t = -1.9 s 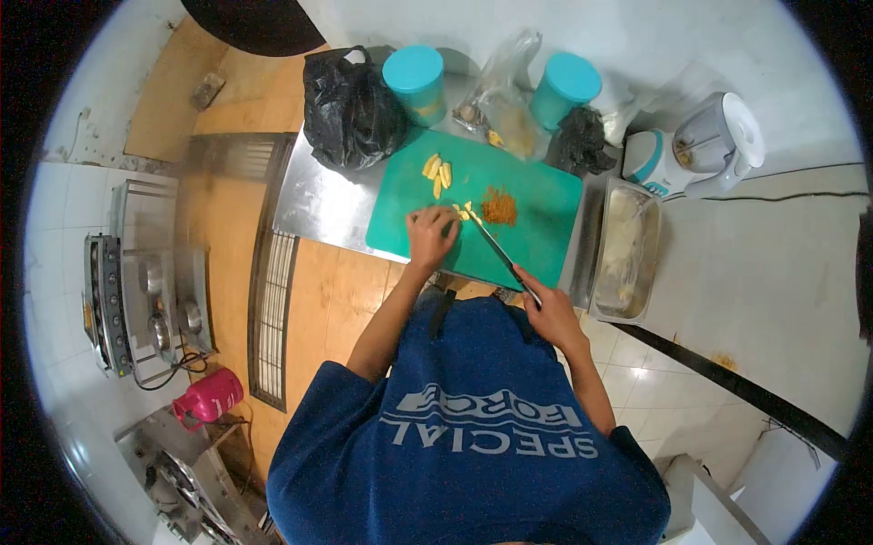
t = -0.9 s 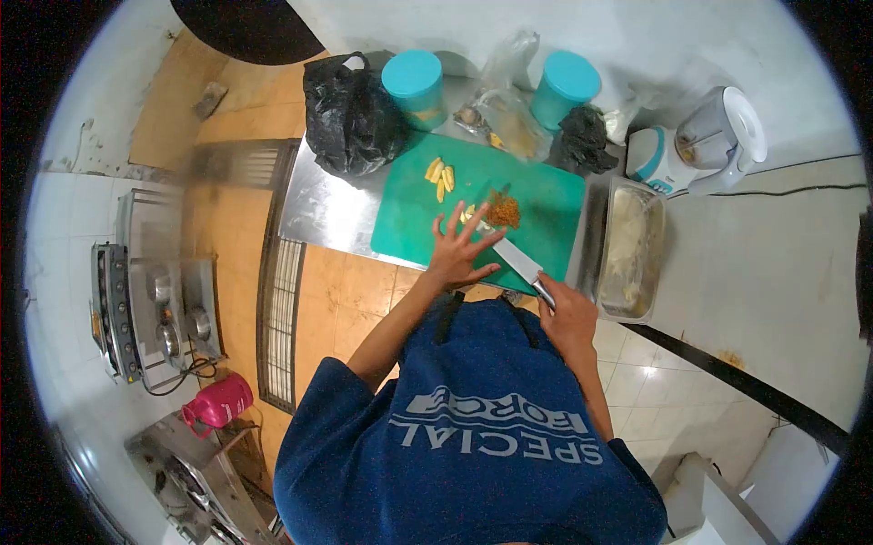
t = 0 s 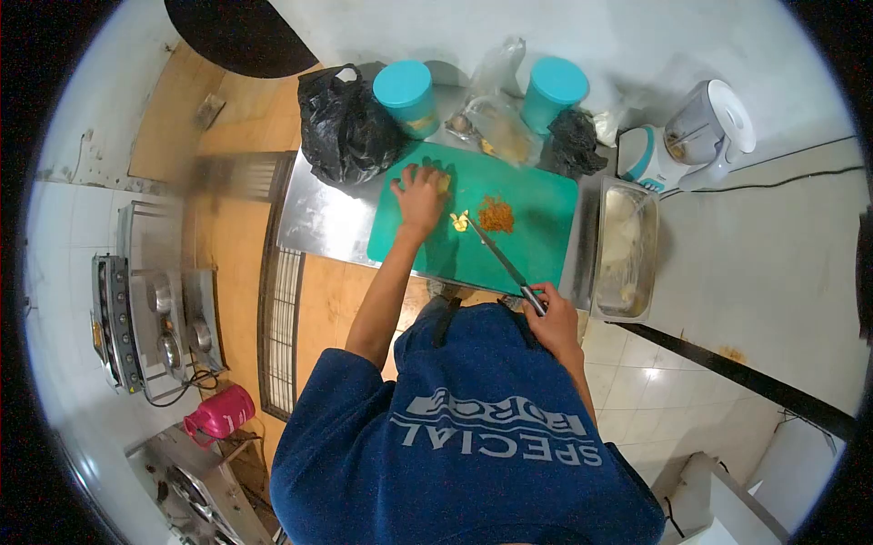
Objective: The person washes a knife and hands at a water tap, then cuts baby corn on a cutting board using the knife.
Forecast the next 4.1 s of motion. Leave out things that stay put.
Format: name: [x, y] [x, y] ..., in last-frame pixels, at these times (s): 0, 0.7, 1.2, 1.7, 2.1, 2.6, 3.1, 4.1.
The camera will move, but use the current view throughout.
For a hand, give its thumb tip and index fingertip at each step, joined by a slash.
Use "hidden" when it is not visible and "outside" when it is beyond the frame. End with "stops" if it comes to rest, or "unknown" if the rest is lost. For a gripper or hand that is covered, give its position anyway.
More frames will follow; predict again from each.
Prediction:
kitchen knife: [505, 263] [495, 260] [501, 257] [501, 271] [479, 260] [478, 262] [492, 268] [492, 266]
baby corn piece: hidden hidden [438, 192] [439, 234] [442, 238] stops
left hand: [447, 197]/[440, 173] [447, 194]/[442, 181] [443, 198]/[435, 188] [441, 235]/[434, 224] [442, 245]/[441, 232] stops
right hand: [524, 303]/[533, 289] [518, 300]/[525, 286] [517, 295]/[525, 282] [512, 294]/[515, 275] [506, 296]/[498, 269] [503, 297]/[494, 271] [520, 303]/[510, 278] [518, 299]/[508, 274]

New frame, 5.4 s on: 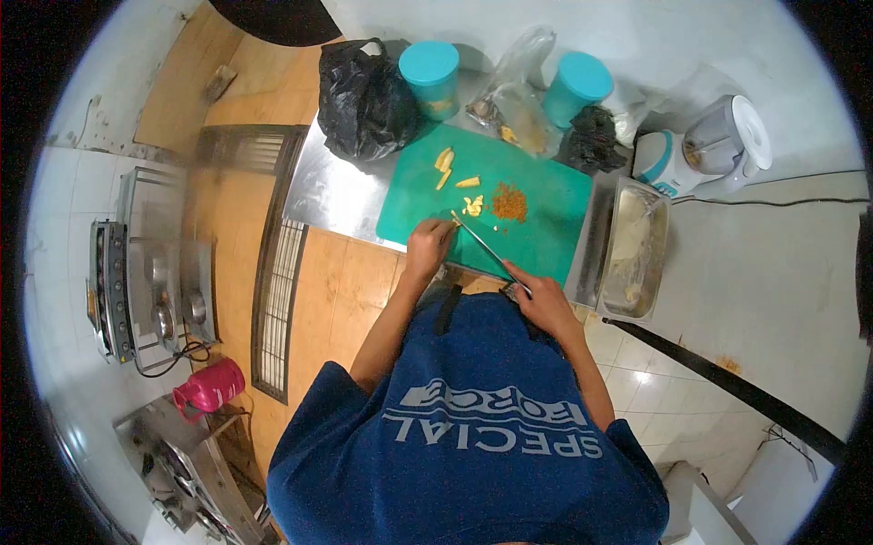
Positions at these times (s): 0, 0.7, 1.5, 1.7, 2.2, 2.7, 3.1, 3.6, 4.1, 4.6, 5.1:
kitchen knife: [491, 253] [498, 251] [498, 250] [499, 252] [504, 251] [507, 259] [498, 254] [509, 263] stops
right hand: [515, 287]/[505, 262] [521, 285]/[512, 258] [521, 287]/[512, 259] [525, 287]/[516, 261] [528, 286]/[517, 259] [536, 293]/[525, 268] [524, 288]/[514, 262] [535, 296]/[527, 272] [525, 291]/[514, 266] [533, 296]/[523, 271] [529, 296]/[518, 272]

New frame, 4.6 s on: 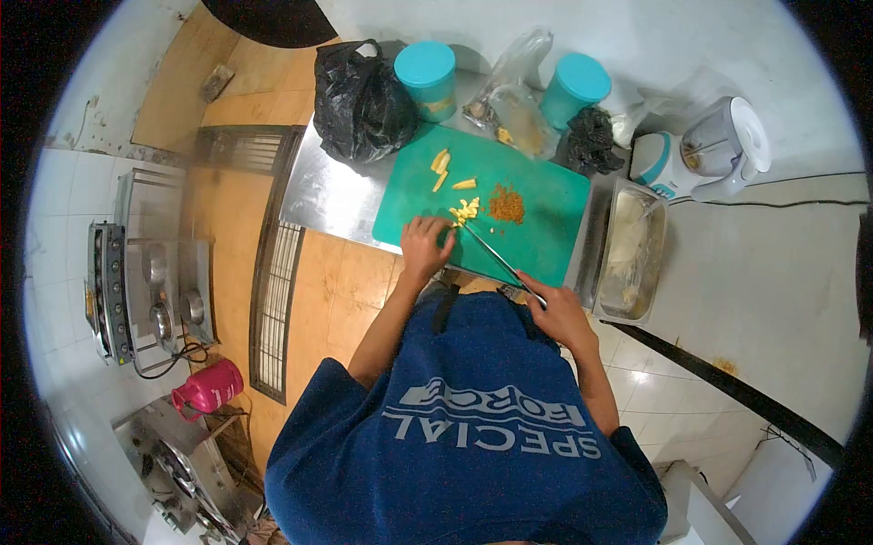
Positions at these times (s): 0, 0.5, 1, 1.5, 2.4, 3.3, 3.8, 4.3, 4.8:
kitchen knife: [503, 264] [500, 268] [516, 249] [512, 244] [531, 253] [499, 265] [508, 243] [504, 242] [499, 253]
left hand: [451, 232]/[448, 226] [450, 234]/[449, 228] [458, 229]/[450, 209] [465, 230]/[466, 210] [455, 225]/[460, 211] [448, 218]/[445, 208] [471, 221]/[472, 202] [466, 222]/[466, 207] [465, 241]/[484, 229]
right hand: [529, 299]/[519, 274] [525, 299]/[514, 275] [534, 289]/[528, 260] [526, 281]/[524, 255] [549, 295]/[550, 270] [520, 296]/[517, 273] [524, 280]/[520, 251] [519, 281]/[515, 252] [515, 285]/[520, 254]

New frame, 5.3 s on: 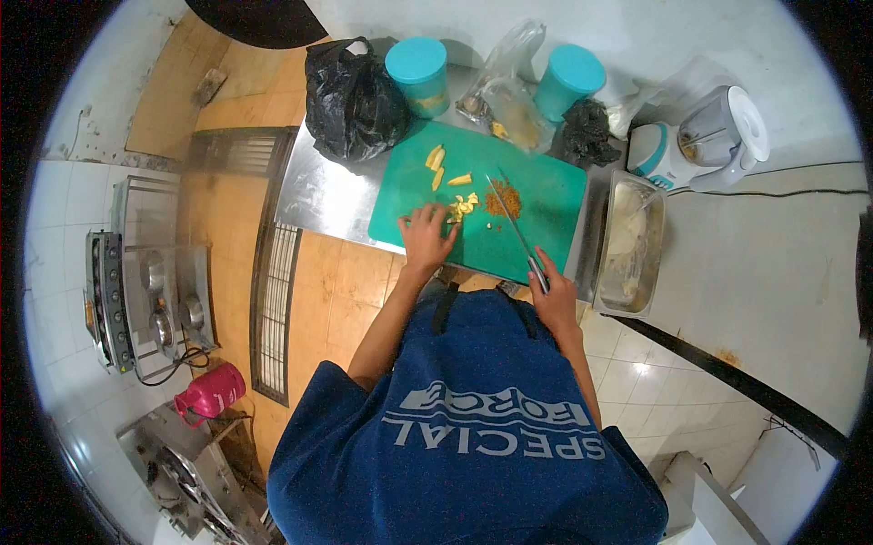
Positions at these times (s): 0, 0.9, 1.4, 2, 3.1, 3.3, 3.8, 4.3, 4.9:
kitchen knife: [520, 233] [524, 239] [524, 234] [530, 247] [499, 242] [505, 238] [518, 233] [504, 235] [505, 235]
baby corn piece: [460, 180] [460, 180] [460, 180] [460, 180] [460, 180] [460, 180] [466, 183] [464, 211] [466, 215]
pile of baby corn slices: [464, 206] [467, 203] [472, 202] [466, 203] [476, 200] [486, 191] stops
left hand: [454, 226]/[449, 208] [483, 232]/[485, 223] [478, 228]/[481, 218] [452, 213]/[453, 207] [440, 203]/[440, 187] [446, 191]/[452, 174] [460, 190]/[464, 178] [462, 215]/[460, 206] [464, 222]/[465, 212]
right hand: [530, 276]/[537, 248] [531, 273]/[538, 250] [532, 271]/[540, 247] [532, 276]/[538, 252] [516, 277]/[514, 260] [522, 274]/[521, 256] [527, 274]/[528, 254] [518, 271]/[516, 251] [519, 274]/[517, 254]

